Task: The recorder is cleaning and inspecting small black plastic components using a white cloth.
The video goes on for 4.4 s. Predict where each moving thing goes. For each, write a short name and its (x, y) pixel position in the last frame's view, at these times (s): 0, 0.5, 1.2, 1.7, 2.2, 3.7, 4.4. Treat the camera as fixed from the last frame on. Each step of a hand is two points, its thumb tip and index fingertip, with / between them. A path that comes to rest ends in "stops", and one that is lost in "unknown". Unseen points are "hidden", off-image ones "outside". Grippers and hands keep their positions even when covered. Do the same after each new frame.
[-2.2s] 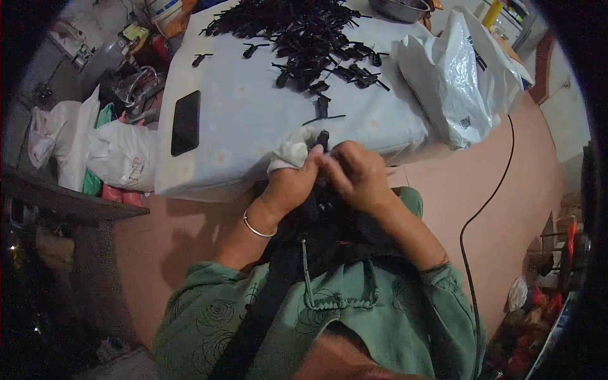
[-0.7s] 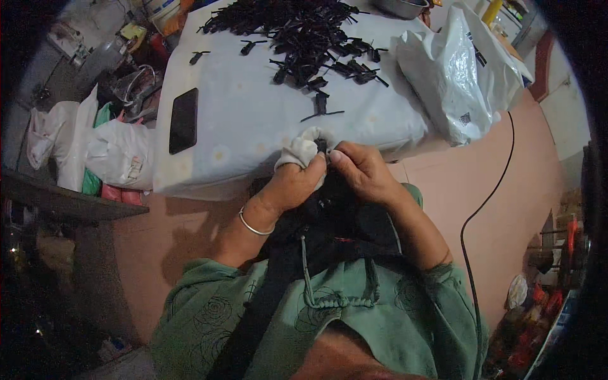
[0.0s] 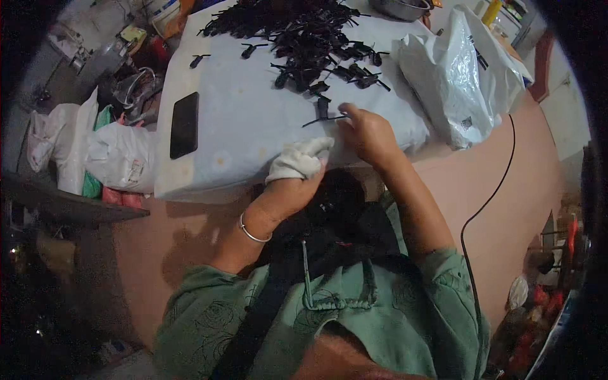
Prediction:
black plastic component: (323, 109) (315, 143) (330, 149) (313, 142) (323, 150) hidden hidden
black plastic component: (320, 87) (320, 87) (320, 87) (320, 87) (320, 87) (328, 144) (327, 147)
left hand: (323, 162)/(327, 150) (303, 144)/(309, 139) (330, 161)/(329, 149) (318, 147)/(320, 136) (325, 164)/(328, 150) (331, 156)/(332, 143) (325, 158)/(325, 142)
right hand: (343, 120)/(348, 116) (333, 165)/(335, 155) (332, 154)/(338, 164) (341, 164)/(342, 163) (333, 157)/(339, 168) (331, 148)/(338, 156) (326, 151)/(325, 164)

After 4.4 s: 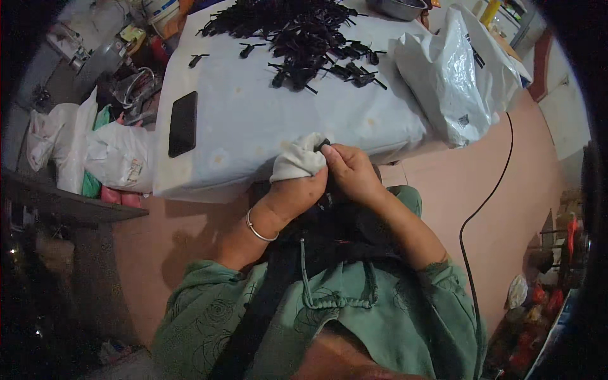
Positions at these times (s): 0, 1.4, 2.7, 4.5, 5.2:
black plastic component: (365, 79) (365, 79) (320, 139) (319, 149) hidden
right hand: (323, 150)/(322, 163) (329, 157)/(332, 166) (324, 164)/(333, 165) (334, 155)/(339, 162) (355, 101)/(366, 103)

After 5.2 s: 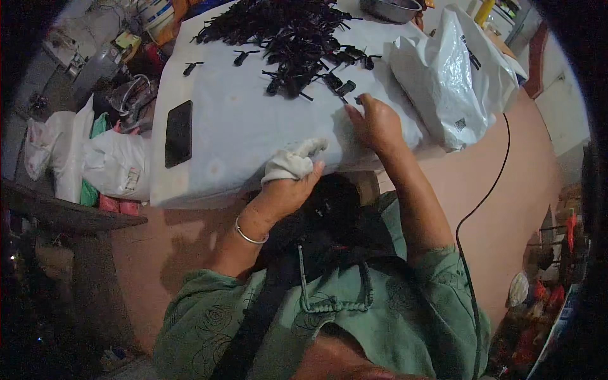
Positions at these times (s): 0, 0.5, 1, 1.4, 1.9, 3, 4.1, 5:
black plastic component: (346, 89) (316, 141) (335, 156) (327, 160) (305, 145) (328, 158) (317, 164) hidden
left hand: (319, 161)/(320, 152) (307, 142)/(314, 136) (329, 171)/(330, 153) (326, 168)/(326, 154) (312, 150)/(311, 139) (321, 168)/(324, 143) (314, 173)/(321, 156) (317, 170)/(320, 150)
right hand: (350, 107)/(361, 109) (334, 165)/(339, 160) (329, 156)/(342, 163) (330, 162)/(333, 171) (332, 167)/(334, 171) (325, 159)/(332, 163) (320, 162)/(327, 171) (323, 126)/(333, 128)

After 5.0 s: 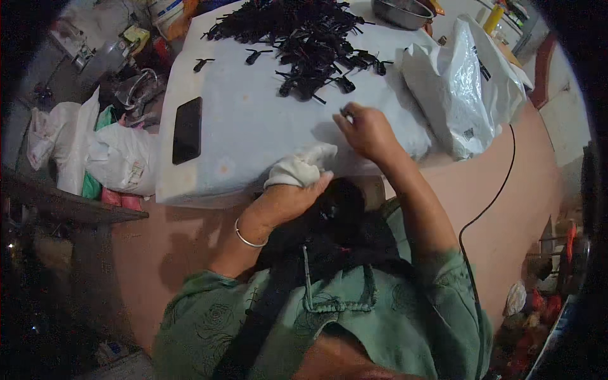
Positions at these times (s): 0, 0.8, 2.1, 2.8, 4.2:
white cloth: (298, 167) (302, 153) (297, 160) (309, 170) (285, 151)
black plastic component: hidden (333, 146) (321, 148) (331, 163) hidden
black plastic component: hidden (292, 128) (292, 128) (292, 128) (334, 147)
left hand: (330, 173)/(332, 154) (331, 149)/(329, 137) (326, 159)/(325, 150) (333, 178)/(336, 162) (308, 151)/(314, 147)
right hand: (336, 130)/(345, 132) (346, 171)/(352, 167) (348, 166)/(348, 167) (337, 172)/(342, 181) (320, 174)/(321, 155)

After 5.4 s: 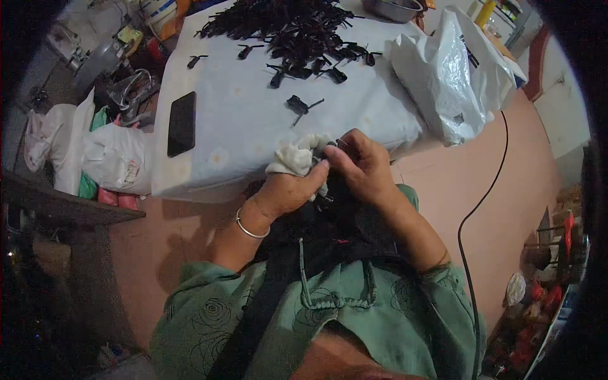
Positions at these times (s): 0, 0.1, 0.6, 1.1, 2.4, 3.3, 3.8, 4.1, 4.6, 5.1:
white cloth: (294, 158) (292, 158) (301, 167) (301, 167) (297, 161) (297, 169) (274, 133) (292, 143) (297, 155) (287, 144)
black plastic component: (297, 104) (297, 104) (297, 104) (297, 104) (297, 104) (297, 104) (298, 120) (329, 132) (323, 140) (307, 131)
left hand: (326, 163)/(330, 149) (325, 163)/(328, 148) (324, 163)/(326, 150) (324, 163)/(326, 156) (318, 161)/(323, 148) (326, 169)/(324, 161) (300, 129)/(297, 119) (322, 143)/(325, 135) (323, 151)/(322, 137) (311, 142)/(313, 138)
right hand: (333, 148)/(342, 150) (334, 152)/(341, 158) (328, 154)/(328, 165) (326, 154)/(318, 166) (336, 170)/(342, 165) (333, 146)/(338, 152) (326, 141)/(320, 135) (327, 139)/(335, 139) (323, 141)/(320, 154) (334, 156)/(333, 155)

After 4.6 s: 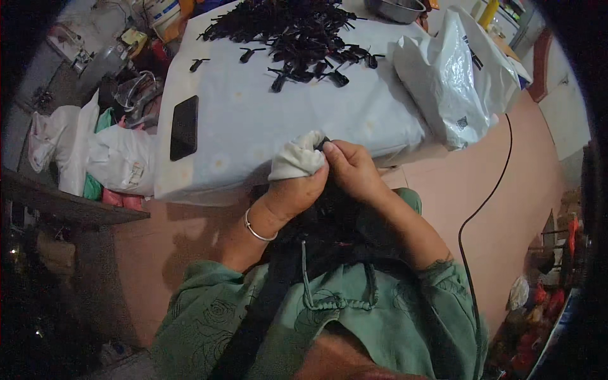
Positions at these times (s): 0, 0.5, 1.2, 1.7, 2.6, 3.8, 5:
white cloth: (297, 159) (287, 148) (304, 158) (309, 162) (289, 37) (266, 75) (289, 145)
black plastic component: (323, 144) (307, 136) (330, 150) (326, 152) hidden hidden hidden
bunch of black plastic components: hidden hidden hidden hidden (314, 49) (316, 88) (298, 92)
black plastic component: hidden hidden hidden hidden hidden (351, 118) (370, 116)
left hand: (324, 155)/(322, 141) (312, 145)/(314, 142) (329, 161)/(335, 144) (329, 164)/(330, 148) (323, 47)/(314, 32) (296, 77)/(303, 68) (317, 145)/(320, 134)
right hand: (324, 145)/(321, 157) (335, 160)/(334, 159) (338, 157)/(340, 164) (328, 158)/(330, 167) (382, 111)/(388, 121) (340, 125)/(353, 123) (384, 107)/(379, 121)

